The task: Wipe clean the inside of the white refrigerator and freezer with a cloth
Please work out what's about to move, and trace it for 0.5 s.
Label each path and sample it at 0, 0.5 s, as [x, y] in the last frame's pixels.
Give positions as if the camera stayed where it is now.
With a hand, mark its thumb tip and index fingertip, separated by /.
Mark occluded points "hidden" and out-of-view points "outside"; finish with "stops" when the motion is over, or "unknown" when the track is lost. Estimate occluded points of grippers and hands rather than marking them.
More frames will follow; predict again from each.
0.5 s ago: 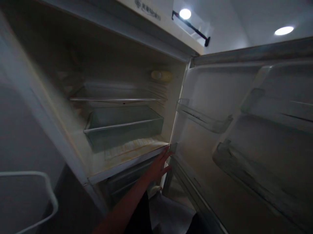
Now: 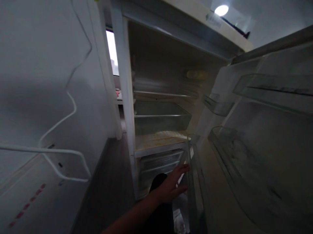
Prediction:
white refrigerator door: [252, 140] [187, 88]
left hand: [187, 189]/[190, 169] [132, 182]/[138, 161]

